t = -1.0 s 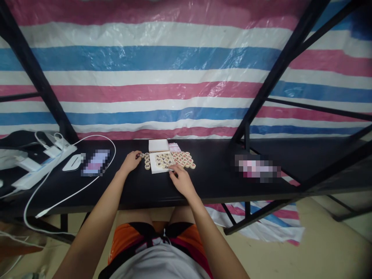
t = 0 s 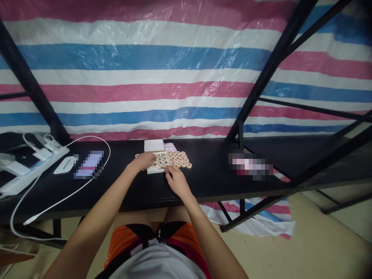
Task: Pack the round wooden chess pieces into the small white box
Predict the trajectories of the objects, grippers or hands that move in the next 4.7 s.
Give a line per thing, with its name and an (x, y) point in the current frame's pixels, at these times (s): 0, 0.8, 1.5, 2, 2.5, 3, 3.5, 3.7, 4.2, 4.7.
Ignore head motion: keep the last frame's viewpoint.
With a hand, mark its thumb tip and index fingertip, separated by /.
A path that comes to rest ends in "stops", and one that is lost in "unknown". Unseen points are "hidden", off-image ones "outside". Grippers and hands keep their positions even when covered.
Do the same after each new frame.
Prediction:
round wooden chess piece: hidden (153, 156) (134, 159) (136, 159) stops
round wooden chess piece: hidden hidden hidden hidden (155, 165) (150, 161) (133, 158) (133, 159) (134, 162) (134, 162)

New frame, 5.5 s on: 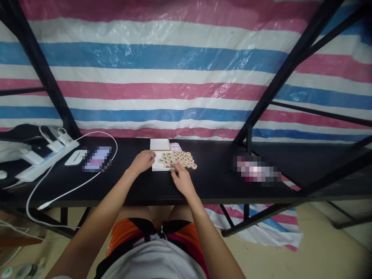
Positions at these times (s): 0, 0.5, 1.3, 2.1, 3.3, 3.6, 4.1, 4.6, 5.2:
round wooden chess piece: hidden (166, 156) (140, 166) stops
left hand: (153, 157)/(156, 156) (166, 158)/(166, 159) (142, 169)/(143, 168) (144, 170)/(147, 167) (143, 151)/(145, 149) (139, 153)/(141, 154) (138, 154)/(143, 151) (158, 161)/(159, 157) (167, 173)/(169, 167)

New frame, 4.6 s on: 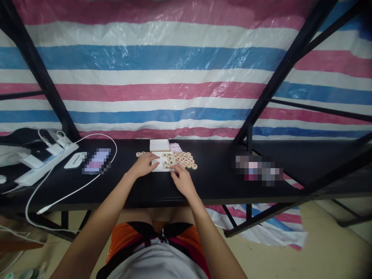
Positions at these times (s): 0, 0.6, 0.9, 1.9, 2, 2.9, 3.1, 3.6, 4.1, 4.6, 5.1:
round wooden chess piece: hidden hidden hidden (160, 162) (156, 159) (134, 156) (137, 157) stops
left hand: (157, 162)/(159, 158) (167, 174)/(168, 168) (167, 175)/(170, 167) (164, 168)/(165, 163) (161, 164)/(162, 159) (135, 158)/(135, 157) (138, 157)/(138, 158) (139, 159)/(141, 156) (140, 162)/(143, 157) (141, 160)/(143, 157) (144, 158)/(145, 156)

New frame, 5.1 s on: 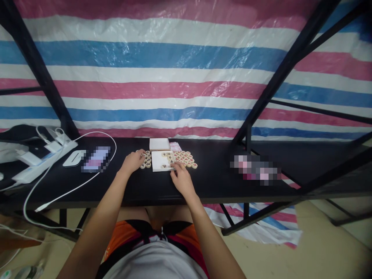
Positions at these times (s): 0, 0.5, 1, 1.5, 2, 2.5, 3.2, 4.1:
round wooden chess piece: hidden hidden (164, 165) (164, 164) (144, 157) (132, 154) (137, 157) (139, 157)
left hand: (144, 157)/(145, 154) (160, 165)/(160, 165) (167, 173)/(166, 170) (166, 170)/(167, 165) (150, 155)/(151, 156) (134, 156)/(132, 156) (138, 157)/(137, 158) (142, 157)/(142, 155)

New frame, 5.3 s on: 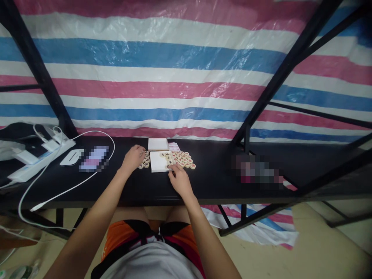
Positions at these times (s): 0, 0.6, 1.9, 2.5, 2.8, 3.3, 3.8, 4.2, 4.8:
round wooden chess piece: hidden (166, 154) (135, 164) stops
round wooden chess piece: hidden hidden hidden hidden hidden hidden (169, 165) (168, 163) (152, 149)
left hand: (145, 153)/(146, 152) (165, 157)/(167, 154) (135, 169)/(136, 165) (142, 173)/(144, 169) (142, 173)/(145, 169) (142, 173)/(145, 170) (167, 168)/(166, 169) (169, 165)/(165, 169) (154, 151)/(153, 151)

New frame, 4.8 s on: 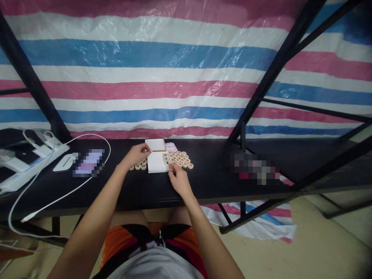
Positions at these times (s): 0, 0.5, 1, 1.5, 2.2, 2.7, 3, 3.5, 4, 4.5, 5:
round wooden chess piece: (149, 151) (126, 157) (128, 156) stops
round wooden chess piece: hidden hidden hidden hidden (163, 162) (166, 162) (136, 153) (128, 157) stops
left hand: (150, 153)/(150, 153) (128, 156)/(129, 156) (128, 159)/(131, 156) (133, 167)/(133, 167) (165, 167)/(165, 165) (166, 166)/(166, 167) (141, 154)/(141, 153) (128, 159)/(129, 157) (128, 158)/(130, 156) (143, 164)/(146, 163) (153, 178)/(158, 177)
right hand: (172, 171)/(168, 166) (171, 171)/(167, 168) (168, 174)/(165, 167) (167, 174)/(165, 167) (168, 173)/(165, 169) (169, 172)/(166, 169) (169, 172)/(165, 169) (175, 166)/(169, 164) (163, 161)/(163, 161) (164, 159)/(165, 157) (162, 157)/(161, 154)

